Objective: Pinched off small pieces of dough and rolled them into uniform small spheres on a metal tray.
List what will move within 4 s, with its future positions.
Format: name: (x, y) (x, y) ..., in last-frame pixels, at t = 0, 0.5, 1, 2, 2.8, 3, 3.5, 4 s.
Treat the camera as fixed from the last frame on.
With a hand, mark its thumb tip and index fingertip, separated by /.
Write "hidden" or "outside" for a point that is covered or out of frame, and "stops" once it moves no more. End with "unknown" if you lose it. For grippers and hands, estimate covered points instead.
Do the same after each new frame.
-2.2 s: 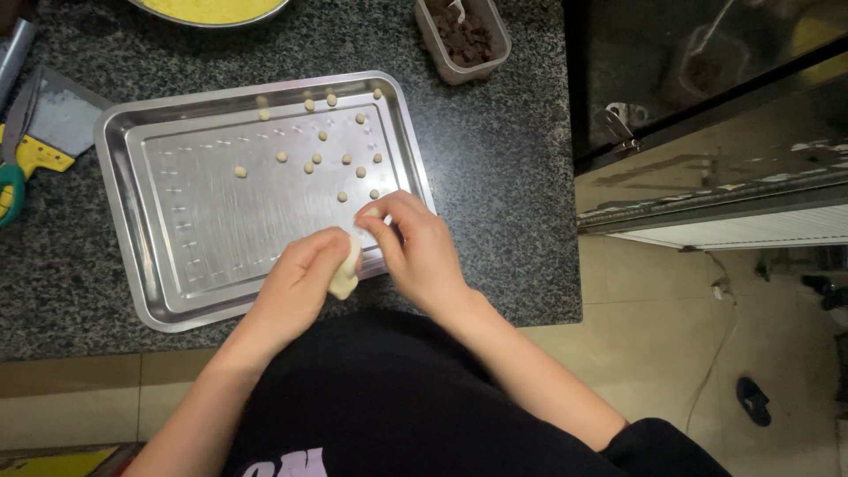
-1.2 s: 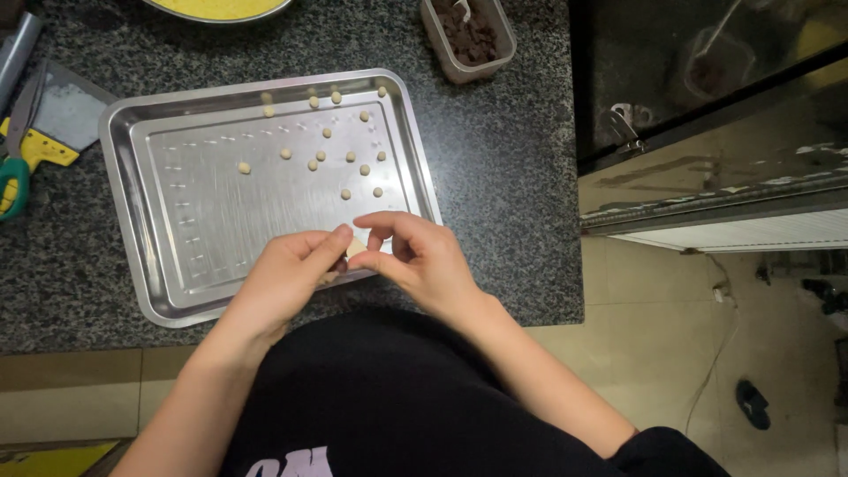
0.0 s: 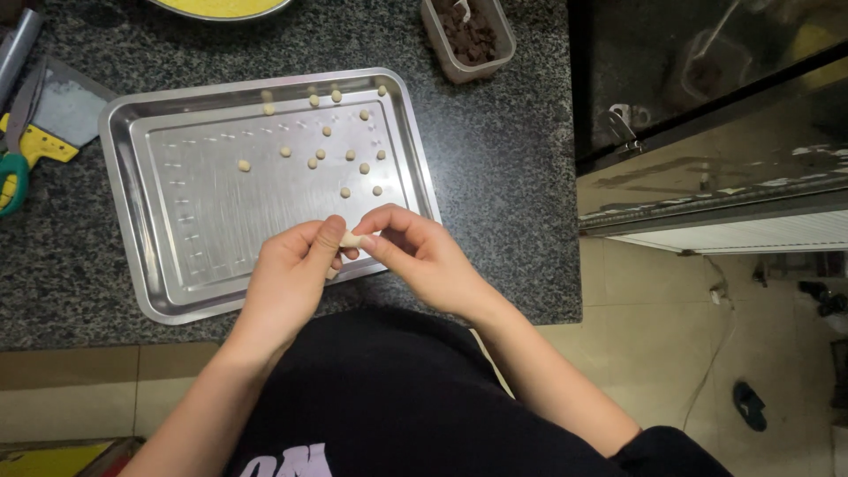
small dough ball: (352, 240) (353, 238) (356, 233) (352, 222) (357, 219) (359, 217) (334, 204) (370, 224)
left hand: (339, 218)/(358, 247) (332, 210)/(361, 248) (341, 220)/(360, 240) (357, 237)/(345, 211) (342, 230)/(362, 232) (349, 233)/(368, 232) (334, 216)/(358, 225) (363, 248)/(380, 238)
right hand: (362, 244)/(351, 237) (360, 244)/(360, 239) (368, 237)/(363, 233) (364, 230)/(355, 220) (364, 228)/(369, 215) (367, 228)/(372, 221) (366, 226)/(364, 215) (371, 224)/(359, 209)

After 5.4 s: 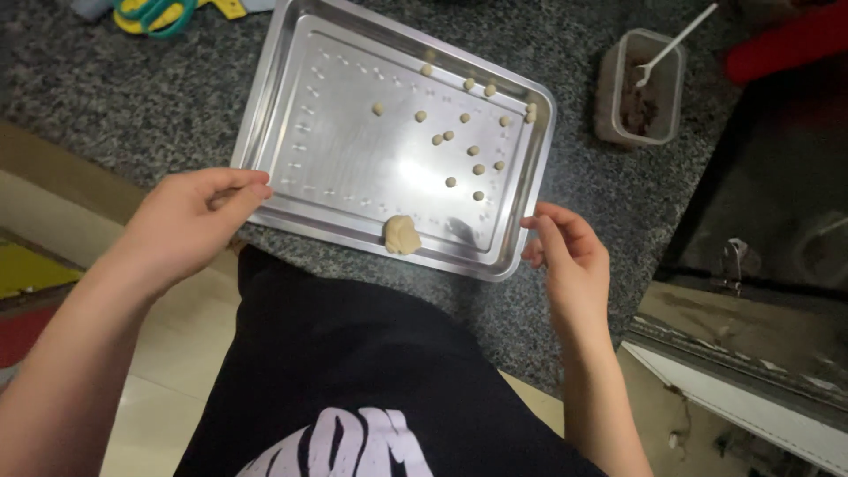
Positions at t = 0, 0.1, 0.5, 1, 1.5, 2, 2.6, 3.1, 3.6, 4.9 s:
large lump of pale dough: (401, 235) (401, 235) (401, 235) (399, 235) (424, 240) (443, 251) (464, 261) (464, 261) (399, 206) (390, 181)
small dough ball: hidden hidden hidden hidden hidden hidden hidden (507, 250) (543, 252) (470, 255)
left hand: (260, 197)/(263, 187) (268, 208)/(272, 201) (336, 240)/(338, 232) (402, 241)/(401, 199) (442, 257)/(434, 233) (480, 252)/(484, 234) (486, 236)/(496, 262) (489, 273)/(476, 281) (402, 224)/(416, 207) (476, 235)/(485, 218)
right hand: (544, 224)/(536, 210) (534, 234)/(528, 218) (516, 251)/(513, 240) (502, 257)/(498, 243) (463, 263)/(465, 241) (475, 251)/(474, 237) (491, 251)/(484, 226) (499, 248)/(496, 244) (531, 256)/(541, 240) (480, 261)/(480, 242)

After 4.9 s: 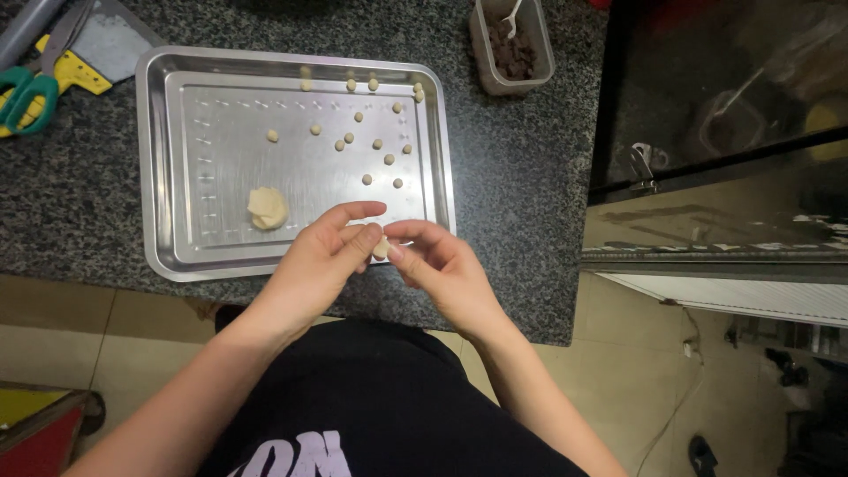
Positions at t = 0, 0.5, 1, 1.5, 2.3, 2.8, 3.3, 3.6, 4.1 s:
small dough ball: (380, 248) (390, 234) (387, 239) (386, 240) (382, 236) (383, 236) (357, 222) (366, 226) (383, 235)
left hand: (374, 228)/(384, 209) (377, 223)/(394, 232) (379, 238)/(382, 225) (374, 232)/(385, 216) (374, 237)/(375, 234) (368, 243)/(385, 247) (359, 230)/(372, 228) (365, 238)/(379, 231) (370, 244)/(385, 239)

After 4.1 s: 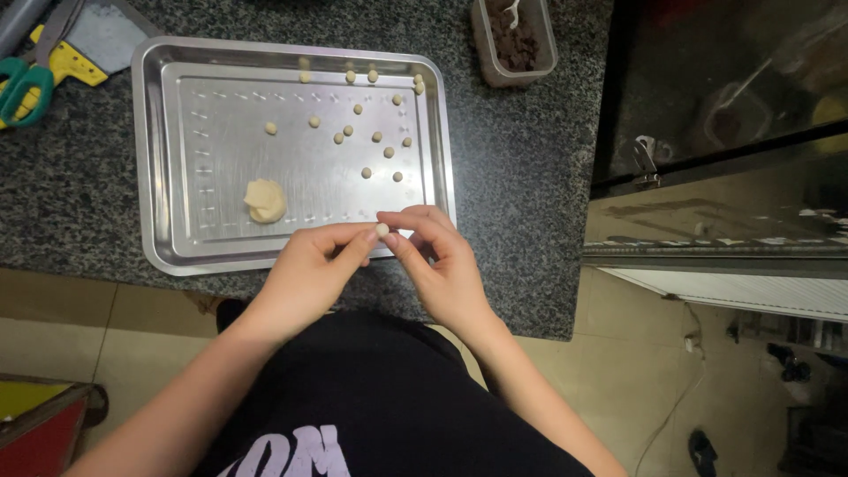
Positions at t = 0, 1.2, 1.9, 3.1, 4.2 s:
large lump of pale dough: (265, 200) (265, 200) (271, 205) (378, 238) (379, 271)
small dough ball: (382, 229) hidden (382, 176) stops
left hand: (369, 239)/(384, 234) (327, 219)/(339, 219) (278, 219)/(257, 194) (371, 235)/(385, 222) (376, 238)/(388, 244)
right hand: (386, 236)/(378, 215) (393, 231)/(410, 244) (402, 231)/(400, 210) (378, 252)/(381, 212) (389, 231)/(396, 226)

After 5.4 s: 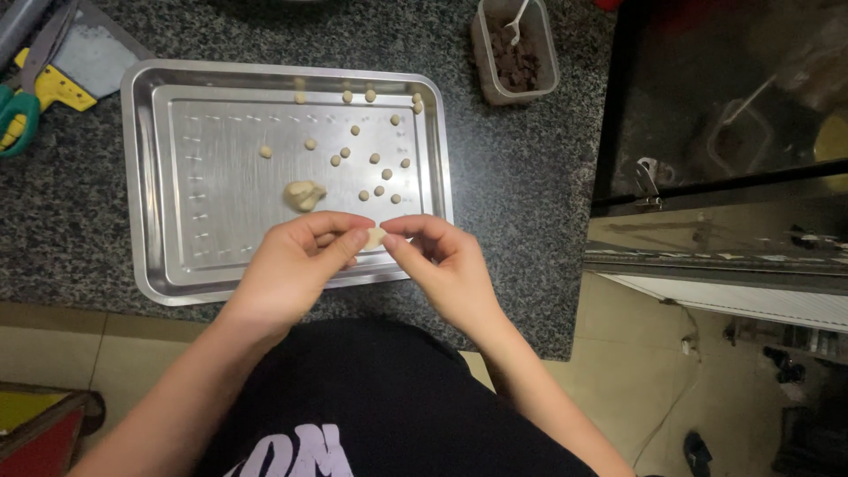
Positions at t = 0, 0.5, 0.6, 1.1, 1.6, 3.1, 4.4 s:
left hand: (361, 234)/(368, 224) (370, 237)/(372, 225) (366, 233)/(368, 220) (372, 244)/(373, 218) stops

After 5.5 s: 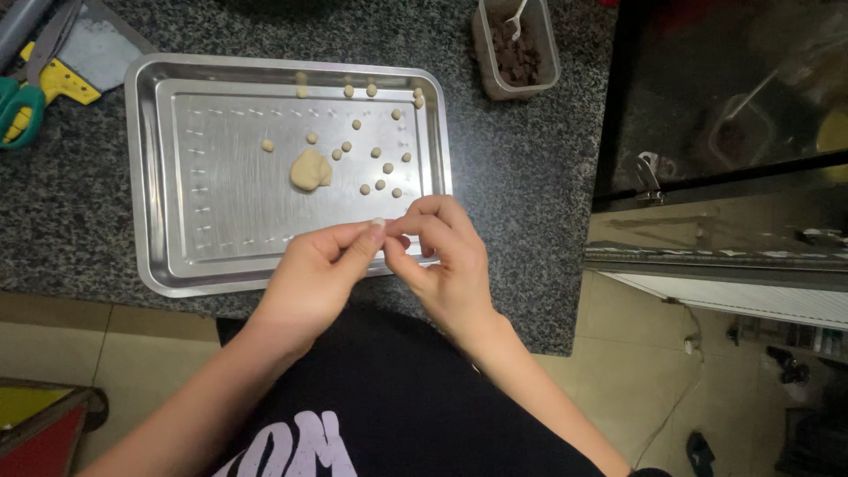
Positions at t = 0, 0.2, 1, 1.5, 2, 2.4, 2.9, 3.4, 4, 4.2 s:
large lump of pale dough: (310, 170) (310, 170) (310, 170) (310, 170) (310, 170) (310, 170) (310, 168) (371, 212) (386, 224) (388, 225)
small dough ball: (378, 224) (364, 219) (392, 237) (390, 242) (391, 241) (435, 194) (427, 174) stops
left hand: (375, 228)/(393, 223) (367, 217)/(384, 218) (376, 238)/(389, 237) (379, 239)/(393, 249) (371, 233)/(385, 259) (324, 211)/(323, 196) (314, 184)/(293, 143) (372, 227)/(356, 176) (375, 231)/(382, 196) (378, 215)/(383, 197)
right hand: (383, 234)/(384, 230) (388, 234)/(390, 227) (399, 236)/(385, 219) (379, 256)/(380, 227) (380, 249)/(382, 233) (425, 203)/(436, 200) (427, 219)/(426, 204) (391, 230)/(394, 197) (395, 223)/(385, 210) (400, 219)/(381, 205)

